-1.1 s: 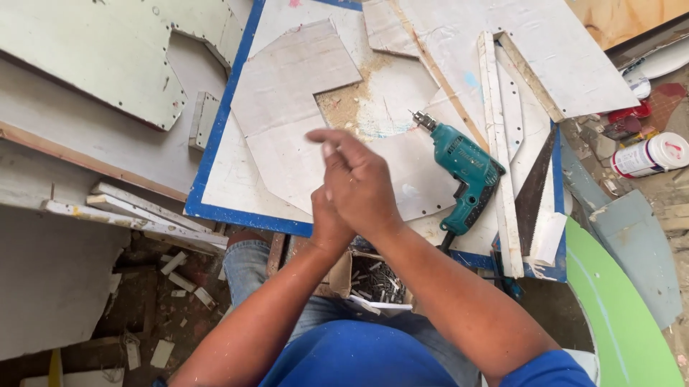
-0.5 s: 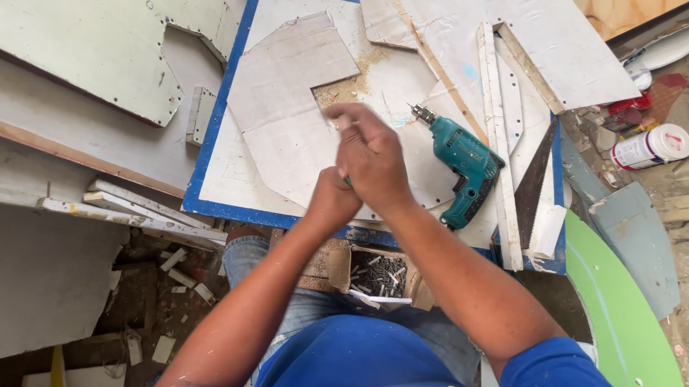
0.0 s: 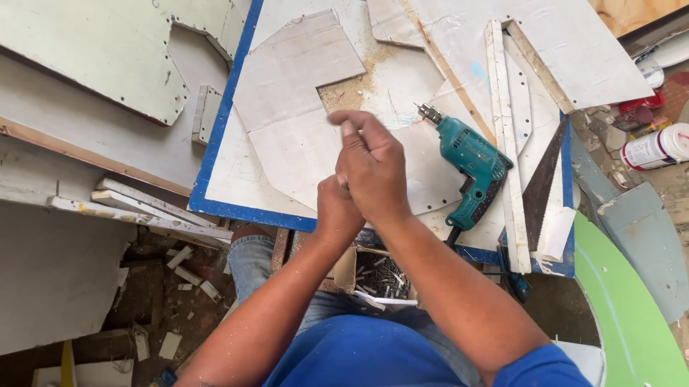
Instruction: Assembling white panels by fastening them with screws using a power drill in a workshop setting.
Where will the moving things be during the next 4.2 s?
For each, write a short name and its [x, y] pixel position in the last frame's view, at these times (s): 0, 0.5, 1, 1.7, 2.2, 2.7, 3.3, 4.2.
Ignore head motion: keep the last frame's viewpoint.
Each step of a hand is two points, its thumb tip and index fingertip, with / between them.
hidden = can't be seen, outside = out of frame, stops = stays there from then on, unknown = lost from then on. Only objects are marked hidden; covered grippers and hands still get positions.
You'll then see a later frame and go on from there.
left hand: [367, 186]/[360, 199] [371, 187]/[361, 201] [367, 188]/[357, 198] [370, 197]/[355, 210] [366, 184]/[357, 200] [369, 189]/[361, 193] [371, 187]/[360, 186] [370, 190]/[362, 191]
right hand: [352, 126]/[328, 119] [368, 128]/[349, 109] [359, 136]/[337, 123] [324, 161]/[300, 157] [323, 141]/[297, 132] [331, 139]/[307, 130] [316, 180]/[289, 169] [359, 127]/[339, 109]

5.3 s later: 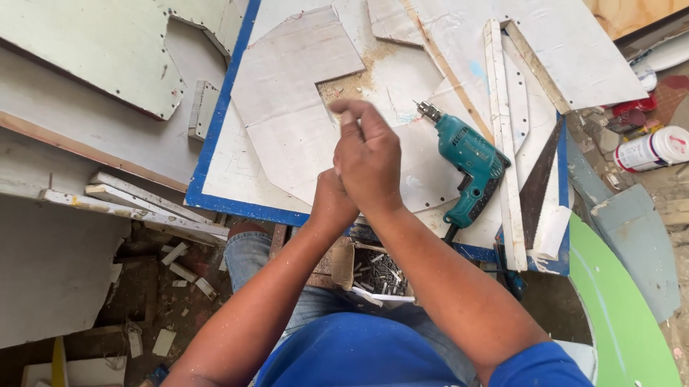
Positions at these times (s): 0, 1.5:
right hand: [353, 117]/[329, 109] [359, 111]/[337, 96]

